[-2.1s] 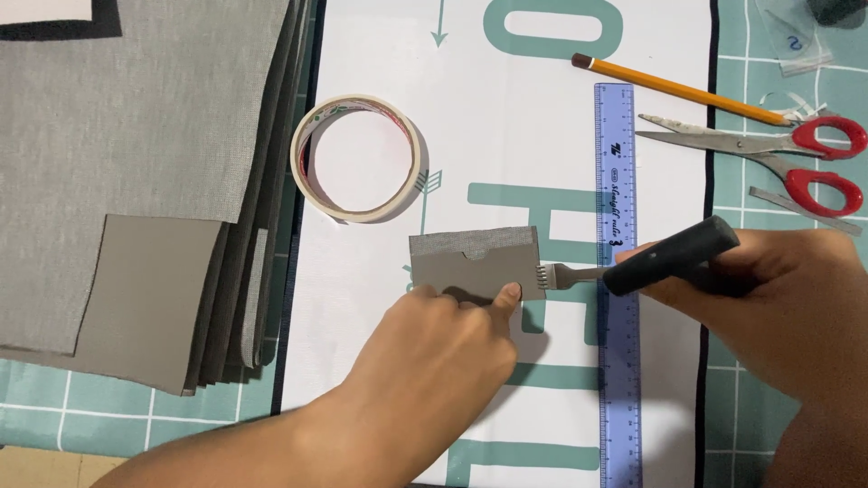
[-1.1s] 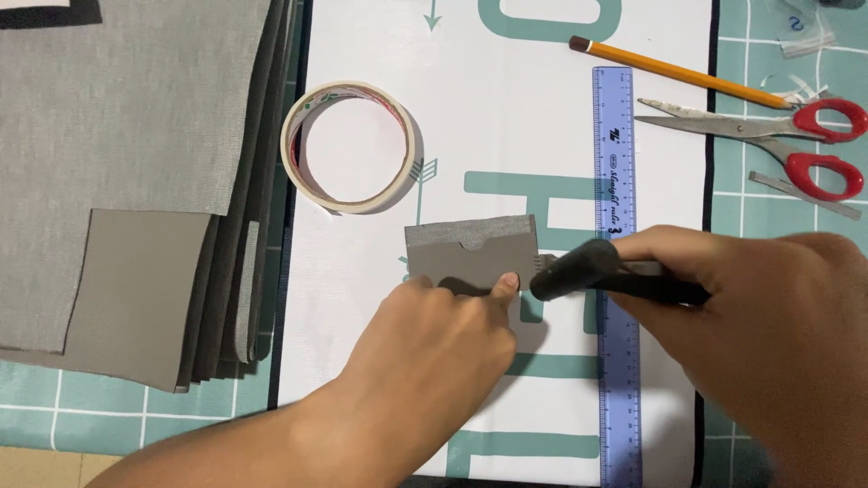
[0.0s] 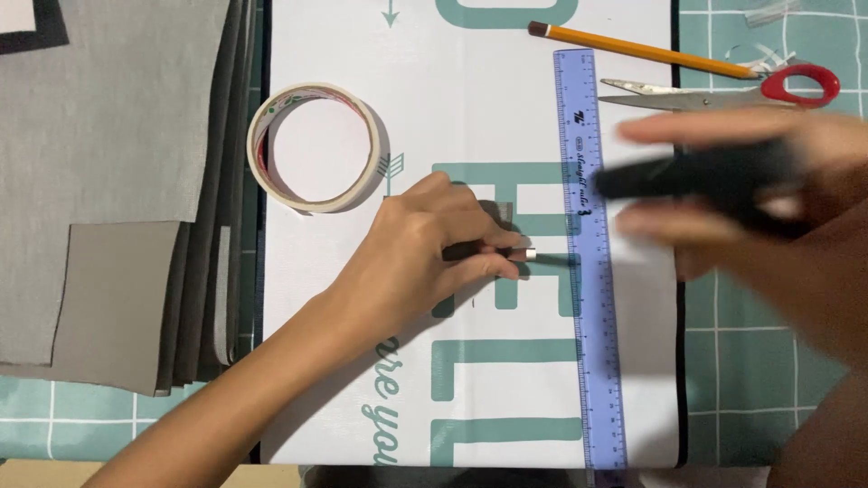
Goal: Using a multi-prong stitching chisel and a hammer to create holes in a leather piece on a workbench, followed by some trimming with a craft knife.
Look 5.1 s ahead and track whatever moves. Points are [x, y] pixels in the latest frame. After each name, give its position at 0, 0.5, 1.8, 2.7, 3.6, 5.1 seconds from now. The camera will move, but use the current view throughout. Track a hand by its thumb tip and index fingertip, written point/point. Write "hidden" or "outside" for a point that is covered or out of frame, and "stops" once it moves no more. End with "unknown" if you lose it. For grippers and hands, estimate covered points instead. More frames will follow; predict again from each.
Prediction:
small grey leather piece: [494, 213] [494, 213] [477, 248] [480, 257] stops
metal multi-prong stitching chisel: [515, 253] [539, 268] [551, 242] [560, 246] [548, 242] [556, 242]
small black hammer: [726, 190] [662, 145] [638, 238] [641, 256] [621, 250] [586, 260]
left hand: [520, 279]/[519, 249] [513, 267]/[522, 234] [482, 272]/[473, 254] [481, 270]/[468, 259] [482, 272]/[466, 259] [488, 266]/[485, 253]
right hand: [632, 222]/[624, 130] [649, 182]/[616, 163] [555, 246]/[569, 220] [565, 244]/[583, 220] [563, 229]/[572, 225] [564, 231]/[539, 231]

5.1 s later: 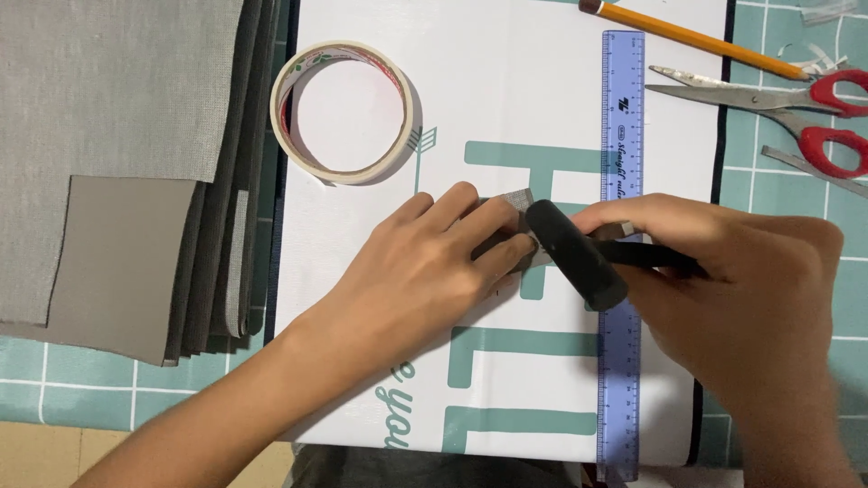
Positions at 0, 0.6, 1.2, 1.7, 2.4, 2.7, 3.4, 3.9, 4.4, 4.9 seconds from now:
small grey leather piece: [505, 230] [505, 230] [505, 230] [505, 230] [505, 230] [505, 230] [505, 230] [505, 230] [505, 230] [475, 274]
metal multi-prong stitching chisel: [599, 233] [597, 241] [576, 246] [577, 247] [575, 245] [574, 239] [569, 242] [570, 239] [579, 234] [584, 231]
small black hammer: [631, 255] [632, 261] [722, 236] [706, 226] [758, 230] [863, 239] [809, 202] [787, 236] [763, 231] [723, 250]
left hand: [518, 253]/[518, 239] [565, 246]/[551, 245] [563, 254]/[554, 250] [560, 252]/[541, 257] [562, 255]/[545, 257] [557, 253]/[539, 257] [554, 251]/[538, 253] [556, 248]/[538, 255] [565, 253]/[552, 245] [528, 237]/[522, 138]
right hand: [608, 222]/[584, 220] [623, 248]/[568, 235] [703, 275]/[728, 290] [692, 261]/[720, 288] [734, 252]/[756, 271] [684, 264]/[678, 286] [807, 196]/[831, 178] [706, 282]/[690, 287] [631, 315]/[673, 195] [635, 240]/[622, 233]

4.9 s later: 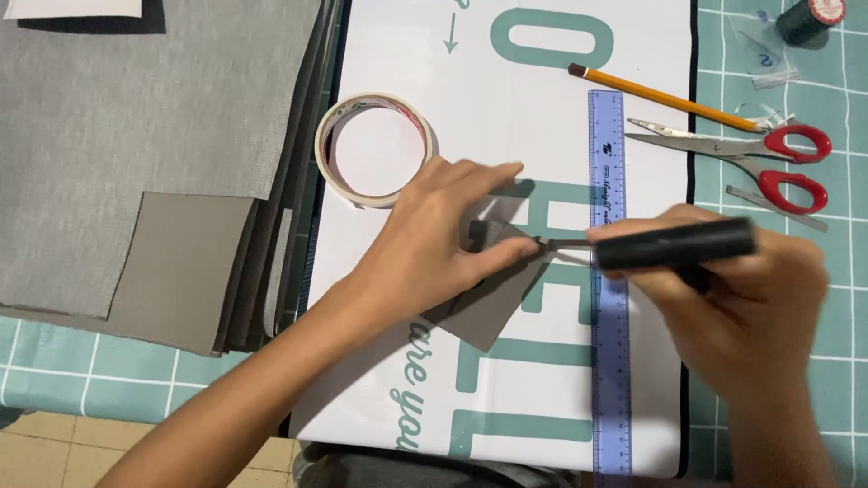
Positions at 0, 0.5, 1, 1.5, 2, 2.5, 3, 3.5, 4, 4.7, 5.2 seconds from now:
small grey leather piece: [484, 287] [491, 268] [488, 261] [495, 270] [511, 267] [534, 263] [537, 271] [472, 298] [471, 291] [480, 290] [473, 297]
metal multi-prong stitching chisel: [576, 244] [613, 245] [670, 233] [680, 234] [703, 237] [713, 245] [715, 250] [681, 241] [576, 226] [559, 220] [554, 221]
small black hammer: [685, 258] [667, 287] [788, 297] [794, 261] [808, 272] [810, 282] [711, 278] [771, 268] [623, 241] [602, 236] [592, 240]
left hand: [531, 251]/[526, 172] [534, 236]/[537, 239] [521, 223]/[518, 241] [535, 245]/[536, 239] [562, 276]/[565, 274] [467, 315]/[466, 360] [463, 374]/[510, 339] [521, 279]/[533, 185] [475, 288]/[445, 239] [429, 280]/[457, 277] [426, 280]/[459, 271]
right hand: [617, 250]/[607, 246] [601, 253]/[598, 224] [697, 224]/[703, 229] [708, 209]/[709, 206] [762, 214]/[747, 216] [777, 220]/[757, 228] [784, 227]/[758, 223] [712, 218]/[711, 211] [581, 233]/[567, 219] [572, 220]/[549, 216] [566, 216]/[544, 218]

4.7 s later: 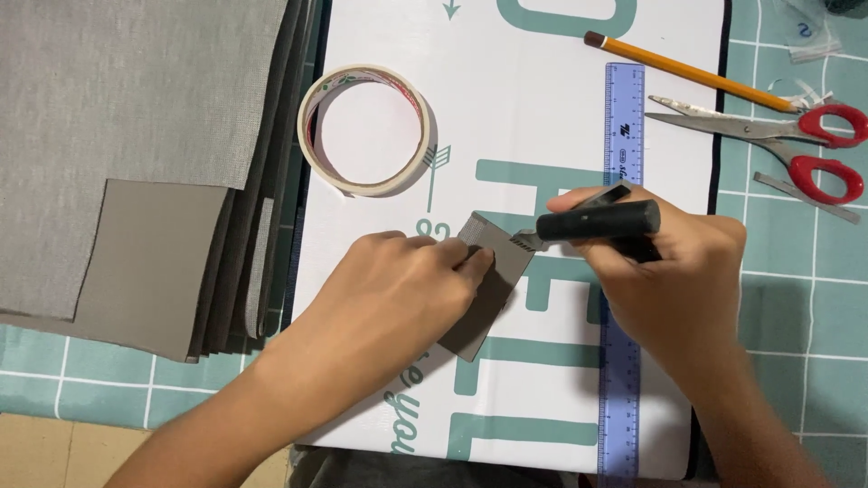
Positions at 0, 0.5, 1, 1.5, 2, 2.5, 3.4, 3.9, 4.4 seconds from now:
metal multi-prong stitching chisel: [572, 214] [566, 215] [559, 216] [551, 223] [548, 219] hidden hidden hidden [548, 231]
small black hammer: [621, 233] [609, 237] [594, 242] [575, 258] [729, 184] [480, 103] [458, 126] [460, 110] [650, 87]
left hand: [426, 277]/[457, 274] [423, 277]/[460, 268] [416, 278]/[455, 274] [507, 239]/[523, 214] [524, 241]/[516, 225] [511, 240]/[506, 231] [525, 249]/[503, 257] [531, 253]/[528, 252] [542, 260]/[539, 247]
right hand: [587, 214]/[561, 209] [581, 209]/[555, 212] [559, 212]/[547, 212] [558, 210]/[540, 226] [621, 211]/[630, 169] [430, 110]/[516, 159] [453, 136]/[504, 184] [461, 128]/[514, 174] [527, 125]/[561, 129]

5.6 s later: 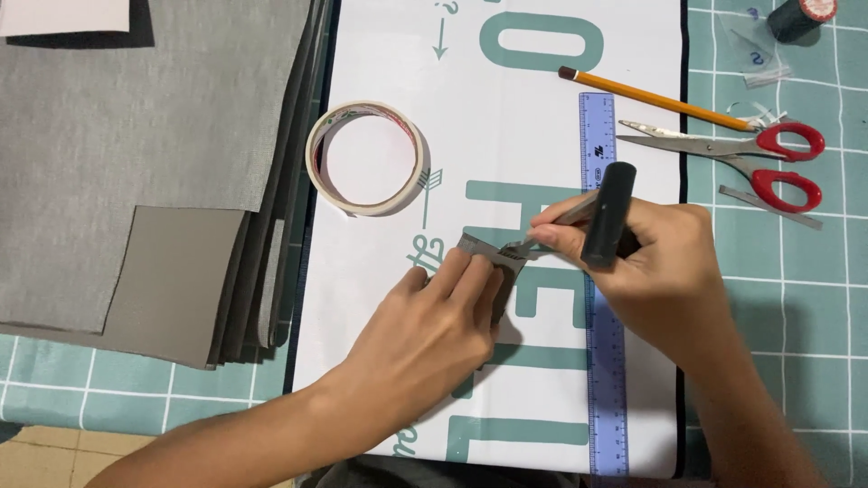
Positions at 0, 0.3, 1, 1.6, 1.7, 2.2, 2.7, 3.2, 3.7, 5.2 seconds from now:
small grey leather piece: [494, 275] [494, 274] [513, 287] [480, 311] stops
metal multi-prong stitching chisel: [559, 225] [611, 201] [567, 219] [556, 237] [555, 237] [552, 241] [533, 250] [529, 252] [559, 241] [549, 248]
small black hammer: [614, 228] [713, 200] [620, 220] [597, 240] [596, 240] [593, 245] [581, 252] [578, 257] [565, 259] [684, 252]
left hand: [482, 299]/[475, 285] [492, 303]/[478, 281] [476, 320]/[502, 294] [471, 309]/[487, 293] [470, 310]/[489, 291] [470, 309]/[487, 293] [470, 308]/[485, 296] [474, 309]/[486, 296] [513, 256]/[531, 232] [541, 271]/[546, 253]
right hand: [538, 232]/[541, 238] [593, 208]/[606, 203] [571, 214]/[570, 217] [568, 226]/[580, 231] [573, 226]/[582, 232] [577, 234]/[579, 237] [566, 243]/[565, 238] [568, 253]/[569, 240] [567, 251]/[561, 249] [608, 234]/[625, 202]

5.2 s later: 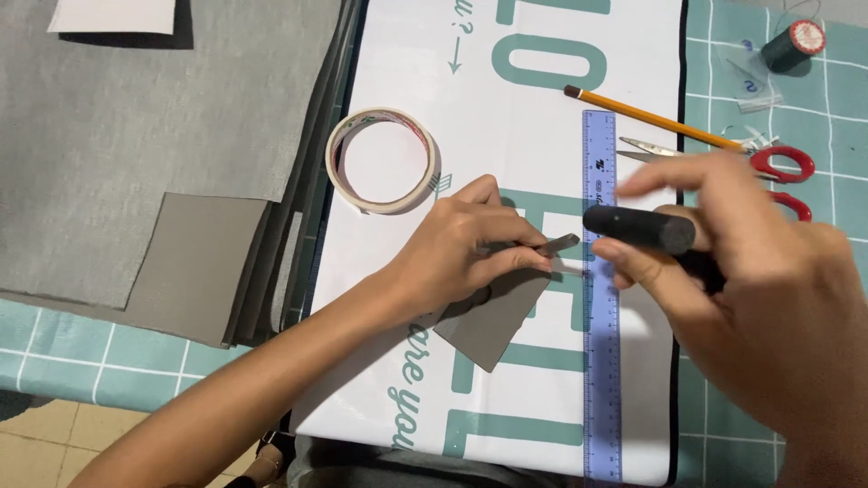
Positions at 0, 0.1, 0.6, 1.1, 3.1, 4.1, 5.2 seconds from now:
small grey leather piece: [494, 305] [494, 305] [494, 305] [494, 305] [494, 305] [494, 305] [518, 273]
metal multi-prong stitching chisel: [555, 247] [554, 244] [551, 244] [549, 247] [538, 243] [542, 248] [495, 208]
small black hammer: [678, 247] [671, 242] [678, 194] [718, 199] [723, 193] [672, 228] [672, 228]
left hand: [546, 267]/[552, 252] [546, 267]/[551, 252] [544, 269]/[547, 248] [540, 271]/[548, 260] [533, 267]/[536, 259] [538, 266]/[545, 242] [488, 203]/[524, 207]
right hand: [610, 230]/[625, 201] [609, 233]/[631, 246] [699, 241]/[637, 234] [764, 223]/[711, 228] [756, 205]/[763, 177] [558, 274]/[561, 195] [502, 278]/[564, 208]

